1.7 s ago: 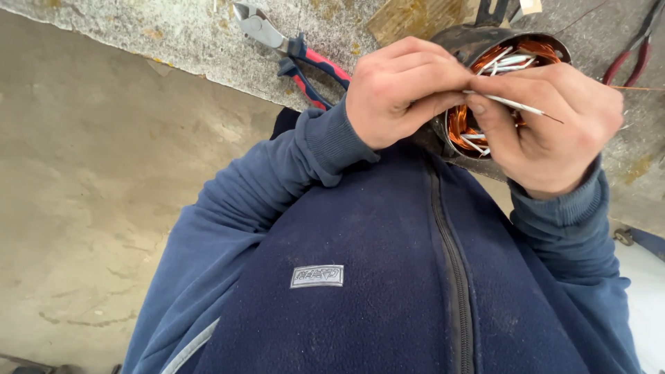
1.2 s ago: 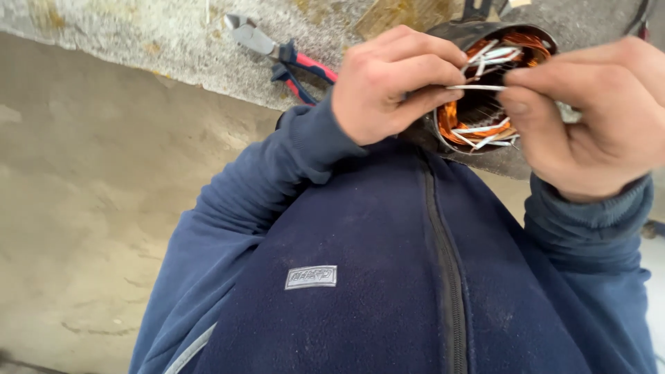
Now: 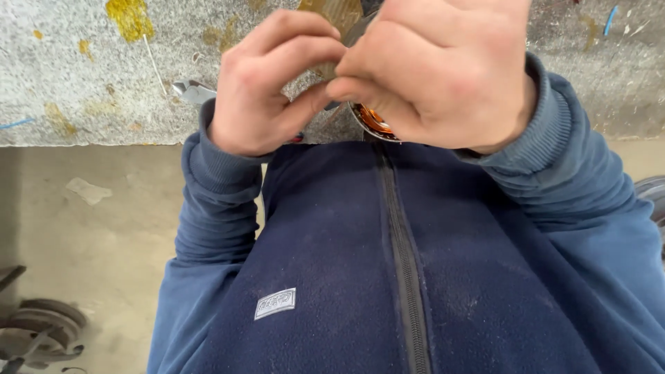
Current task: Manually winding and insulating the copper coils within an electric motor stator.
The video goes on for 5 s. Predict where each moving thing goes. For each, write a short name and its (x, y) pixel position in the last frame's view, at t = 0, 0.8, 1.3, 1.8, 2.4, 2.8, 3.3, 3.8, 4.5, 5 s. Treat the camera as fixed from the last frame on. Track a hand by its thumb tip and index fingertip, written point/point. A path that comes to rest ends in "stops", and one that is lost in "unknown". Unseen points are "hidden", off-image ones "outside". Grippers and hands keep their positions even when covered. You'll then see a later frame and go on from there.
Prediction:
white insulating sleeve: hidden hidden hidden (365, 73) (370, 65) (338, 83) (304, 102) stops
thin white insulating sleeve piece: (155, 65) (155, 65) (155, 65) (155, 65) (155, 65) (155, 65) (155, 65) (155, 65) (155, 65) (118, 52)
left hand: (332, 82)/(335, 60) (337, 76)/(333, 76) (345, 91)/(345, 75) (352, 79)/(348, 65) (348, 71)/(345, 58) (249, 69)/(244, 42) (225, 83)/(216, 77) (136, 47)/(114, 20) (121, 61)/(113, 31) (122, 63)/(121, 44)
right hand: (366, 77)/(374, 63) (360, 100)/(375, 76) (356, 99)/(373, 73) (381, 105)/(395, 61) (365, 113)/(392, 95) outside/(660, 368) outside outside (417, 70)/(430, 36) (438, 51)/(452, 53)

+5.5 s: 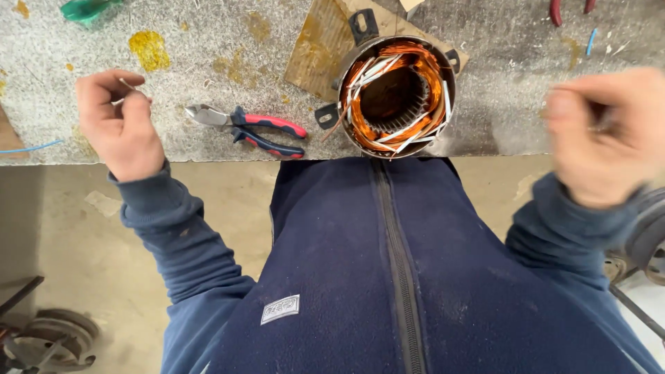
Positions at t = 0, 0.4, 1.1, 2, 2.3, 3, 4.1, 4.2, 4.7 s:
thin white insulating sleeve piece: (133, 89) (222, 91) (268, 97) (232, 99) (228, 102) (236, 93) (298, 256) (346, 230) (103, 210)
left hand: (133, 92)/(135, 86) (224, 97)/(230, 87) (277, 102)/(279, 84) (239, 95)/(254, 99) (240, 97)/(255, 99) (251, 87)/(265, 85) (311, 224)/(306, 225) (346, 210)/(347, 204) (153, 133)/(137, 147)
right hand: (541, 101)/(551, 92) (452, 72)/(461, 65) (653, 120)/(617, 126) (419, 102)/(418, 90) (479, 104)/(492, 90) outside (478, 128)/(479, 116) (426, 152)/(428, 144) (464, 98)/(470, 90)

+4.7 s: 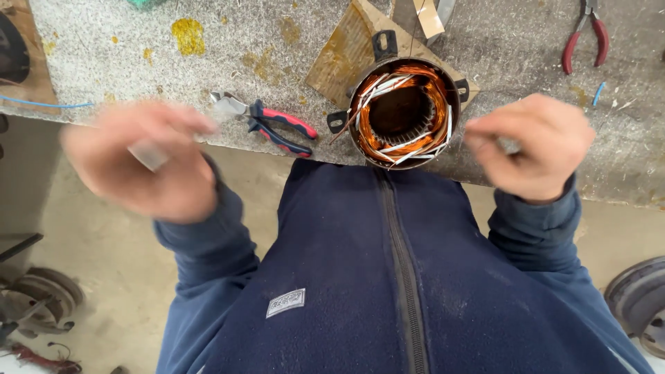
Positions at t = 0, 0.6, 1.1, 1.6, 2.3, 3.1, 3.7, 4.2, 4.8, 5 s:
thin white insulating sleeve piece: (149, 155) (395, 57) (488, 48) (536, 73) (373, 183) (334, 100) (332, 104) (337, 103) hidden hidden
left hand: (185, 111)/(169, 121) (390, 58)/(382, 39) (392, 90)/(398, 77) (355, 78)/(341, 81) (362, 187)/(359, 148) (325, 105)/(320, 96) (325, 100)/(322, 93) (343, 105)/(335, 95) (318, 104)/(312, 95) (255, 95)/(252, 87)
right hand: (470, 125)/(476, 118) (429, 73)/(431, 54) (462, 68)/(476, 65) (507, 87)/(516, 88) (381, 186)/(386, 169) (419, 148)/(428, 137) (420, 148)/(426, 137) (417, 146)/(425, 135) (430, 155)/(437, 141) (376, 244)/(363, 223)

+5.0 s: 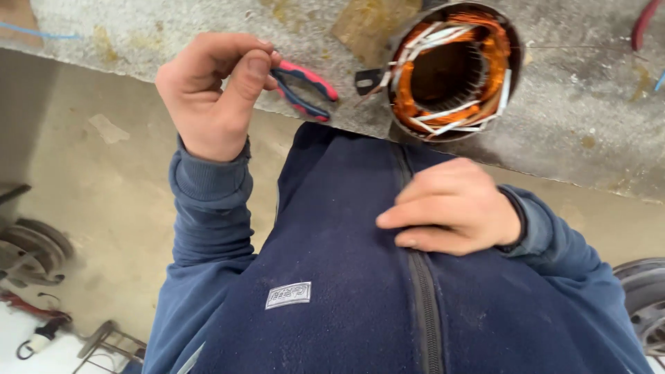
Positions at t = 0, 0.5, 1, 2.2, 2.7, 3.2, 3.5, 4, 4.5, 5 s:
red and blue handled cutting pliers: (286, 79) (286, 79) (286, 79) (358, 96) (415, 102) (395, 109) (382, 113) (379, 110) (382, 110) (409, 109)
thin white insulating sleeve piece: hidden hidden (367, 57) (371, 54) (377, 81) (379, 86) (376, 91) (369, 89) (364, 97) (374, 93)
left hand: (265, 58)/(262, 47) (454, 73)/(449, 57) (332, 66)/(329, 55) (340, 84)/(335, 71) (331, 100)/(340, 50) (352, 107)/(381, 50) (347, 111)/(382, 68) (342, 109)/(378, 71) (339, 106)/(376, 72) (348, 113)/(381, 78)
right hand: (397, 241)/(386, 218) (376, 218)/(363, 201) (388, 128)/(383, 70) (388, 110)/(385, 55) (402, 127)/(397, 78) (407, 130)/(393, 84) (408, 131)/(390, 80) (406, 127)/(392, 80) (404, 131)/(393, 89) (410, 133)/(396, 85)

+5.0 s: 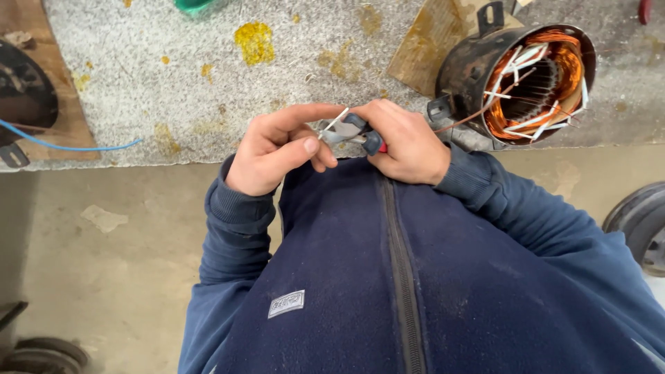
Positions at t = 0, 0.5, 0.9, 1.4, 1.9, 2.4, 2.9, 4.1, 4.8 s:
thin white insulating sleeve piece: (332, 124) (332, 126) (334, 126) (332, 127) (331, 127) (329, 129) (327, 130) (334, 138) (316, 123)
left hand: (313, 143)/(336, 111) (314, 141)/(335, 114) (311, 143)/(335, 114) (311, 144)/(335, 116) (311, 145)/(334, 115) (313, 147)/(336, 118) (309, 141)/(336, 114) (316, 155)/(342, 133) (312, 122)/(322, 125)
right hand: (371, 153)/(351, 114) (369, 153)/(350, 116) (370, 150)/(352, 119) (368, 152)/(354, 121) (366, 150)/(353, 122) (369, 150)/(354, 125) (371, 153)/(356, 125) (373, 149)/(362, 122) (348, 141)/(358, 123)

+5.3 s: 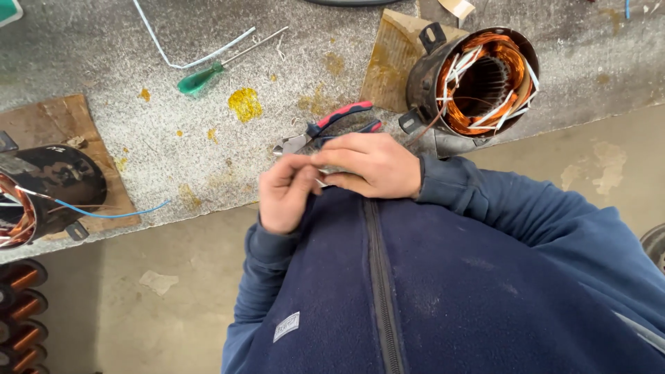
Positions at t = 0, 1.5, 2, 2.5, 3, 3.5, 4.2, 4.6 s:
thin white insulating sleeve piece: (320, 183) (394, 185) (424, 61) (357, 54) (353, 35) (287, 59) (275, 65) (275, 60)
left hand: (305, 164)/(311, 161) (324, 149)/(340, 140) (205, 94)/(217, 88) (300, 119)/(300, 110) (89, 54)/(82, 54) (290, 108)/(305, 94) (285, 92)/(300, 98) (284, 89)/(300, 98)
right hand: (330, 183)/(318, 158) (398, 188)/(409, 178) (438, 61)/(440, 48) (369, 50)/(369, 35) (369, 14)/(374, 1) (303, 48)/(297, 42) (277, 42)/(279, 40) (289, 35)/(279, 38)

